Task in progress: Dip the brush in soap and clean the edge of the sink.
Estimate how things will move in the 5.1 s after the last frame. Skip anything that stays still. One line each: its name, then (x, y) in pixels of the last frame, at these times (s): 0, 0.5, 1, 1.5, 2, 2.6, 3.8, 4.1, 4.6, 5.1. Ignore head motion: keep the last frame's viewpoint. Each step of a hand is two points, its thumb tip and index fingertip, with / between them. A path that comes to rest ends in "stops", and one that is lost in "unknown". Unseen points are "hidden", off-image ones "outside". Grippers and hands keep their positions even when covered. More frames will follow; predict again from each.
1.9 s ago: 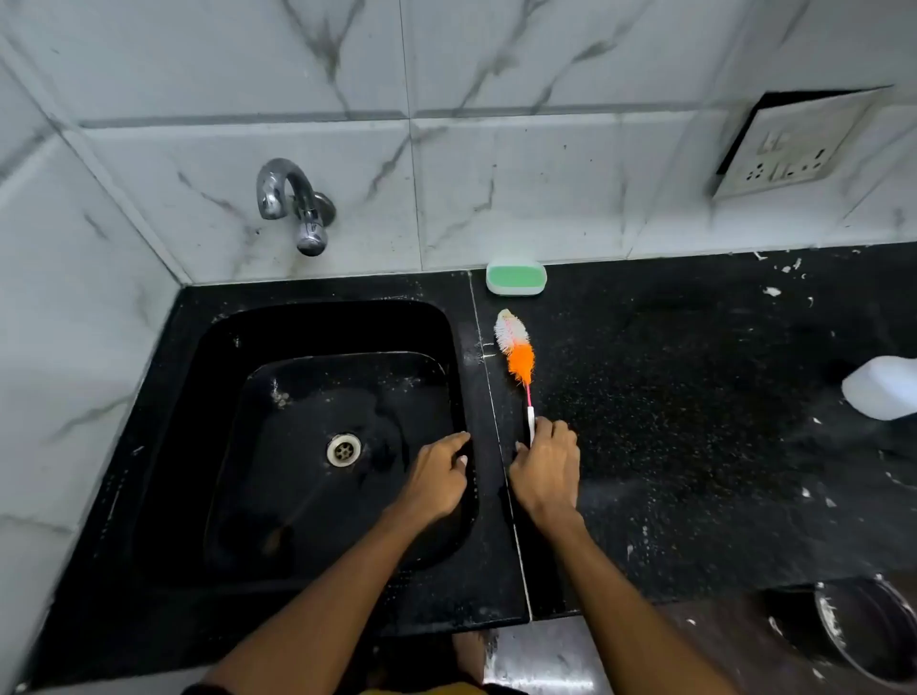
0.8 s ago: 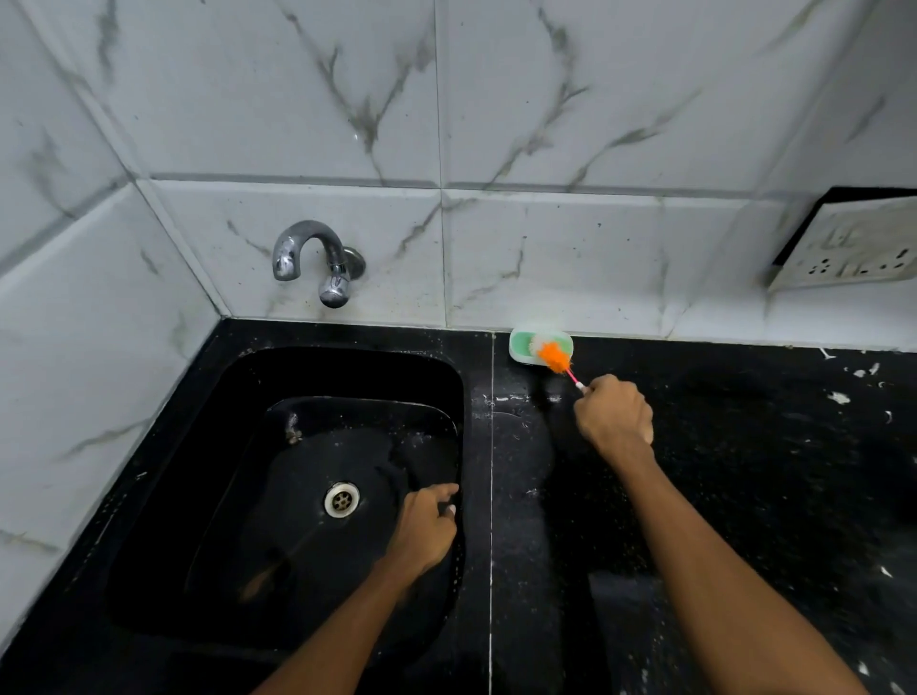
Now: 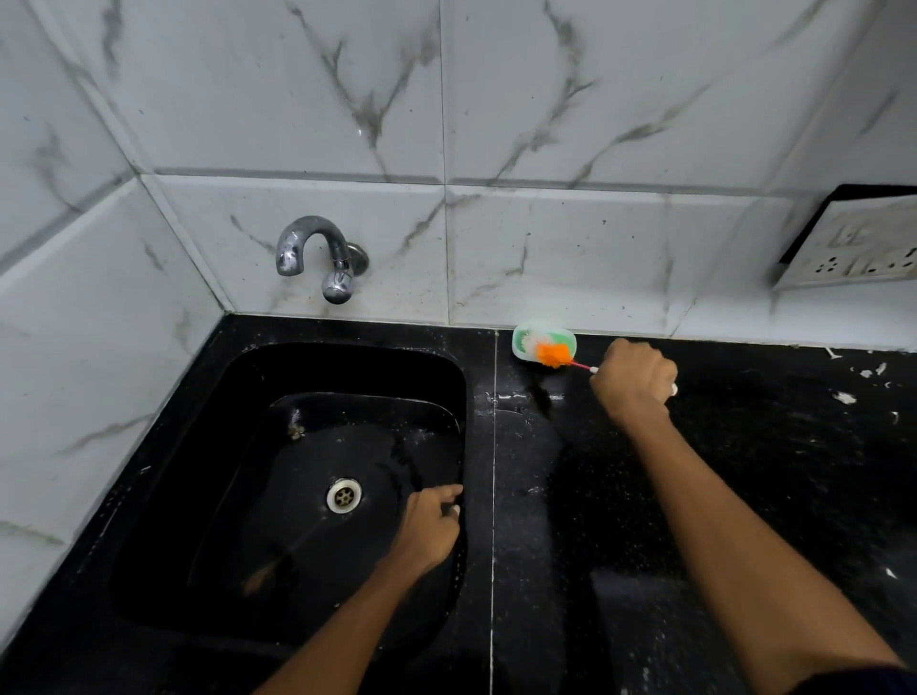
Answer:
orange and white bottle brush: (573, 363) (589, 349) (598, 337) (595, 351) (590, 353) (584, 352) (568, 375) (542, 370) (487, 380) (487, 422)
left hand: (450, 509)/(459, 485) (449, 505)/(456, 484) (448, 503)/(458, 485) (450, 504)/(459, 485) (449, 506)/(458, 484) (452, 506)/(459, 484) (454, 517)/(458, 488) (453, 518)/(457, 491) (441, 581)/(452, 558) (435, 609)/(447, 585)
right hand: (613, 376)/(619, 370) (634, 351)/(642, 344) (648, 343)/(647, 340) (641, 357)/(637, 351) (637, 349)/(636, 345) (615, 363)/(623, 368) (592, 403)/(596, 413) (571, 398)/(574, 409) (521, 394)/(528, 392) (516, 413)/(521, 413)

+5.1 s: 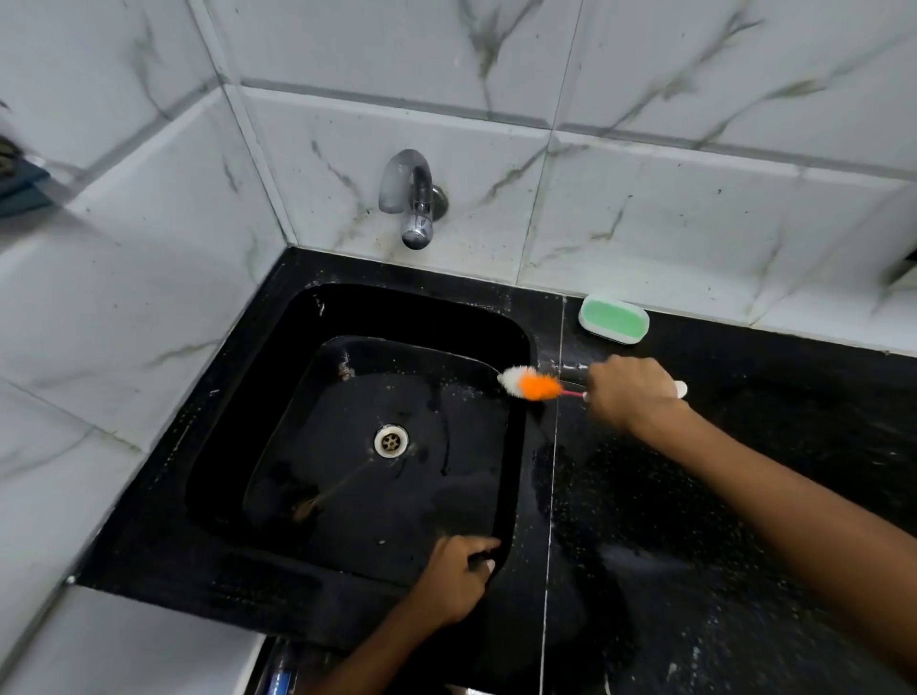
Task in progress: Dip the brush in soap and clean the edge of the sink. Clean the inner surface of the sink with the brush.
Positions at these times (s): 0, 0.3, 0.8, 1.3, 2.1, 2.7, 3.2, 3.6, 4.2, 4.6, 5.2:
orange and white bottle brush: (563, 391) (573, 366) (569, 433) (578, 491) (585, 537) (592, 482) (574, 614) (401, 670) (280, 648) (311, 671) (243, 632)
left hand: (489, 562)/(499, 541) (488, 563)/(494, 537) (482, 553)/(483, 528) (482, 548)/(482, 525) (475, 546)/(476, 525) (461, 562)/(468, 535) (366, 587)/(371, 578) (325, 600)/(328, 576) (243, 632)/(247, 607) (200, 671)/(208, 628) (172, 650)/(168, 601)
right hand: (597, 387)/(600, 387) (605, 370)/(612, 372) (601, 427)/(607, 423) (624, 487)/(631, 478) (643, 543)/(644, 528) (638, 495)/(644, 484) (626, 646)/(632, 632) outside outside/(328, 690) outside (272, 693)/(284, 673)

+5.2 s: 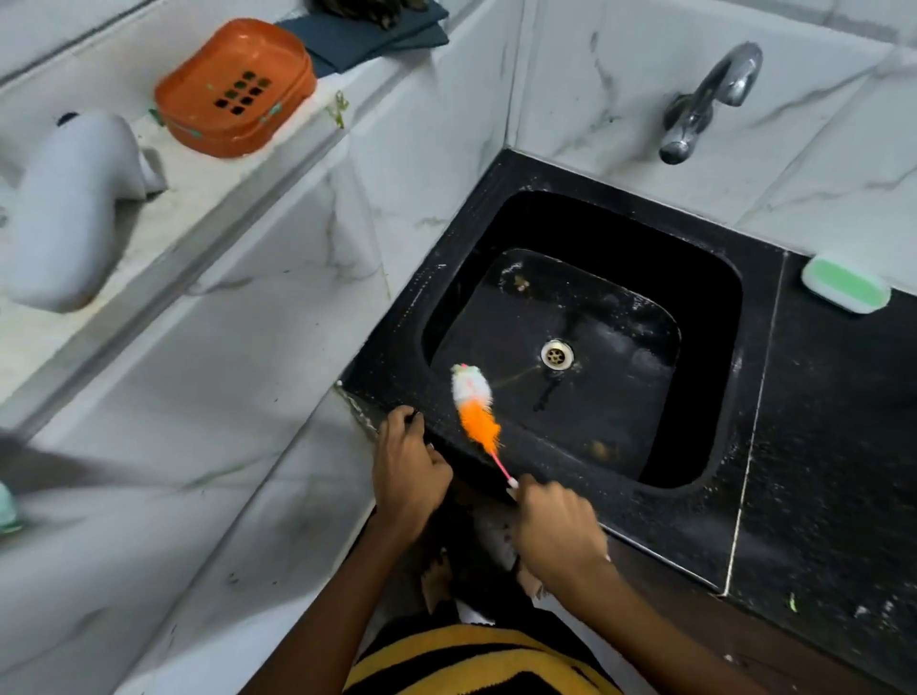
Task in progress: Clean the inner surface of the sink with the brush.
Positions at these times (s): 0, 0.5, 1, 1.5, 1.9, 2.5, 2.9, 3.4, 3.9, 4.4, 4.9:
orange and white bottle brush: (494, 454) (478, 421) (466, 370) (520, 288) (522, 293) (512, 298) (539, 253) (532, 259) (580, 244) (608, 259) (666, 303)
left hand: (427, 453)/(418, 418) (420, 448)/(412, 424) (431, 427)/(415, 400) (446, 398)/(434, 379) (451, 381)/(434, 354) (464, 347)/(443, 307) (479, 315)/(465, 273) (483, 297)/(472, 256) (487, 290)/(478, 248) (496, 274)/(487, 234) (503, 265)/(496, 226)
right hand: (522, 504)/(524, 495) (536, 476)/(538, 467) (513, 389)/(514, 380) (554, 312)/(559, 310) (555, 325)/(552, 323) (539, 328)/(539, 331) (560, 285)/(557, 286) (549, 293)/(546, 295) (584, 276)/(580, 278) (599, 288)/(596, 292) (641, 325)/(638, 329)

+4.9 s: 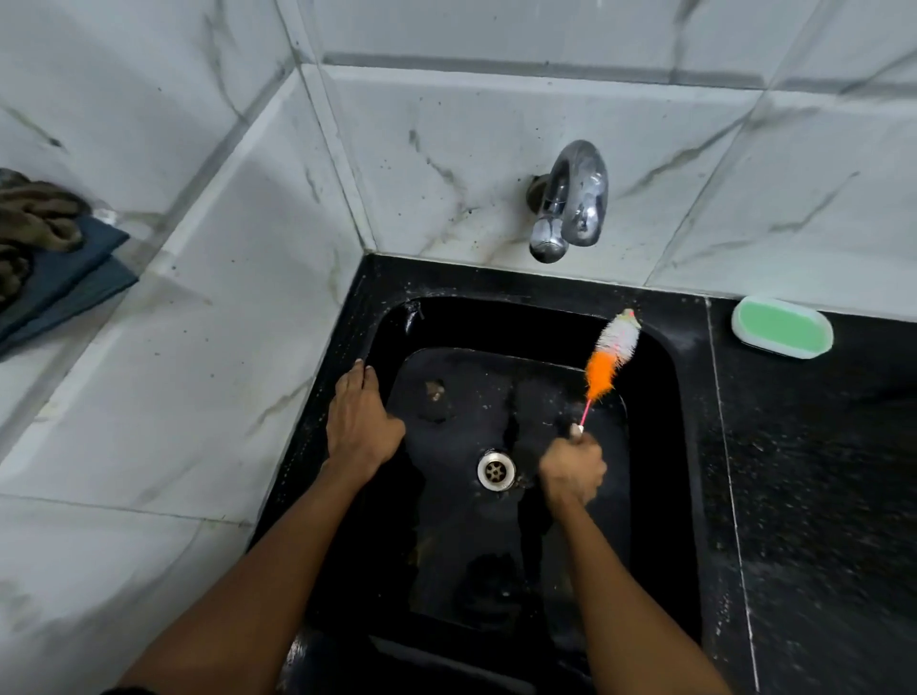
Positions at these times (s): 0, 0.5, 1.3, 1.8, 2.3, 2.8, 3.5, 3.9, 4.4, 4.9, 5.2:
orange and white bottle brush: (590, 401) (611, 405) (453, 361) (492, 303) (584, 337) (485, 315) (488, 316) (520, 316) (545, 344) (554, 316) (598, 328)
left hand: (385, 421)/(366, 369) (391, 423)/(369, 369) (369, 418)/(359, 361) (369, 418)/(358, 363) (378, 419)/(359, 366) (379, 426)/(362, 367) (383, 427)/(366, 367) (416, 451)/(397, 398) (498, 582)/(484, 528) (519, 601)/(511, 540) (522, 600)/(511, 524)
right hand: (570, 439)/(569, 437) (590, 441)/(586, 442) (479, 389)/(485, 393) (521, 303)/(543, 298) (603, 314)/(613, 308) (510, 318)/(527, 313) (517, 319)/(539, 318) (546, 312)/(562, 304) (563, 328)/(576, 321) (577, 311)/(604, 299) (629, 327)/(660, 311)

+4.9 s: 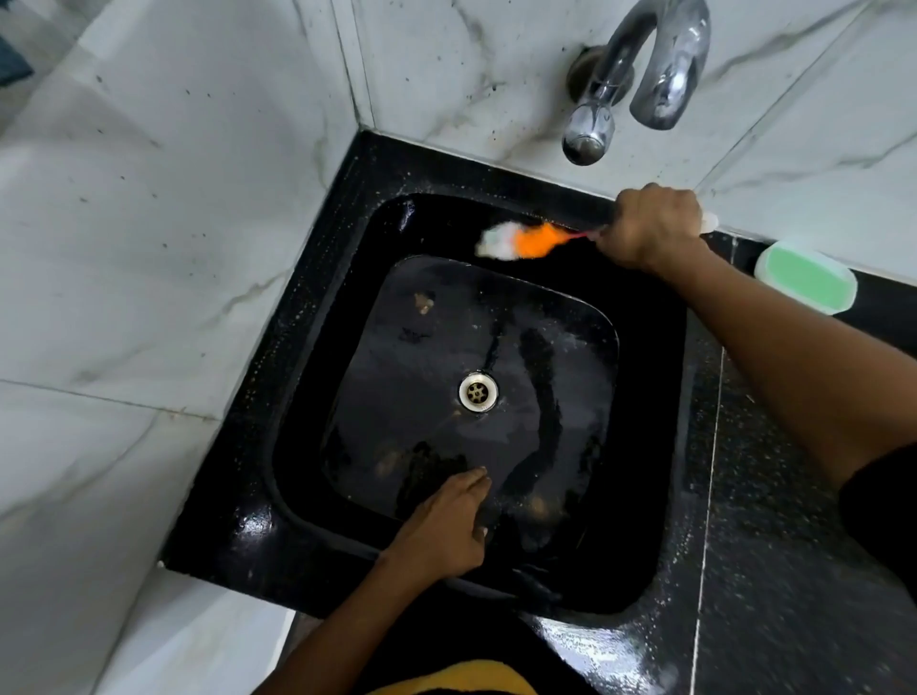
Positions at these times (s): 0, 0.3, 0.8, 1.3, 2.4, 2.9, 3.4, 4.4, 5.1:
orange and white bottle brush: (572, 235) (617, 255) (665, 301) (576, 248) (484, 254) (371, 319) (356, 333) (332, 402) (332, 402)
left hand: (488, 517)/(488, 461) (491, 516)/(490, 445) (489, 522)/(486, 445) (486, 519)/(483, 443) (483, 511)/(475, 437) (476, 503)/(464, 438) (434, 488)/(412, 466) (310, 527)/(322, 504) (262, 534)/(271, 477)
right hand: (599, 231)/(631, 223) (653, 258)/(690, 244) (693, 284)/(721, 264) (605, 258)/(638, 251) (505, 258)/(502, 273) (376, 338)/(375, 344) (363, 346)/(360, 346) (345, 423)/(356, 428) (348, 399)/(355, 409)

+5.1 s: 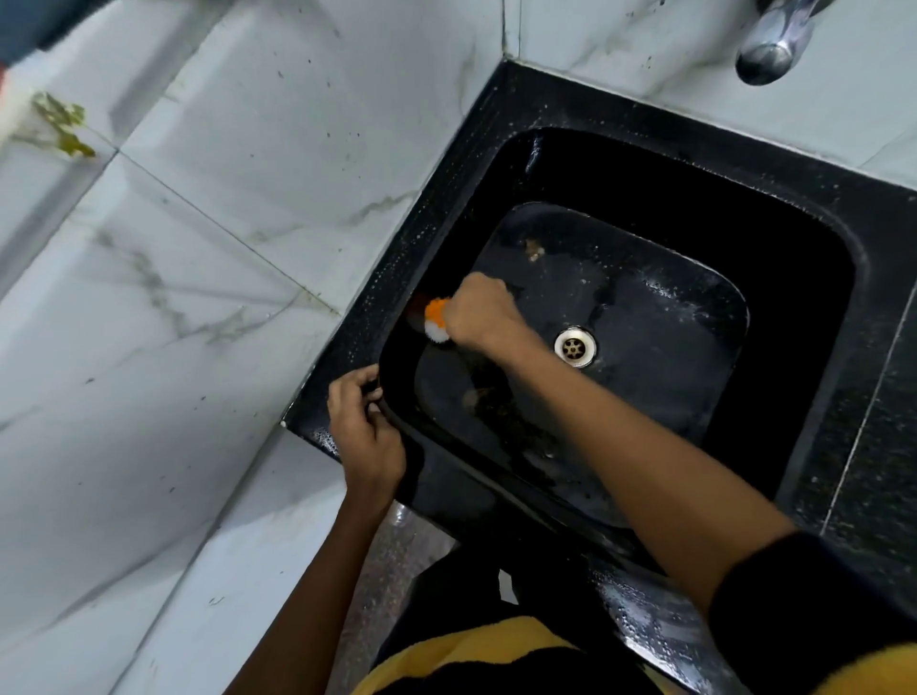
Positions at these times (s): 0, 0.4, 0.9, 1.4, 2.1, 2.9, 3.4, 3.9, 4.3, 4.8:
orange and white bottle brush: (440, 312) (450, 282) (436, 344) (473, 431) (446, 432) (510, 426) (552, 468) (561, 477) (511, 464) (479, 443)
left hand: (363, 417)/(378, 369) (360, 414)/(377, 371) (364, 426)/(379, 372) (377, 430)/(384, 372) (395, 426)/(402, 390) (398, 424)/(405, 386) (399, 424)/(406, 387) (401, 429)/(410, 387) (403, 431)/(412, 387) (417, 428)/(423, 391)
right hand: (454, 313)/(459, 323) (456, 307)/(456, 309) (455, 353)/(469, 371) (514, 453)/(529, 471) (457, 442)/(466, 465) (531, 440)/(526, 436) (562, 467)/(563, 460) (580, 485)/(580, 476) (535, 475)/(540, 482) (502, 461)/(497, 463)

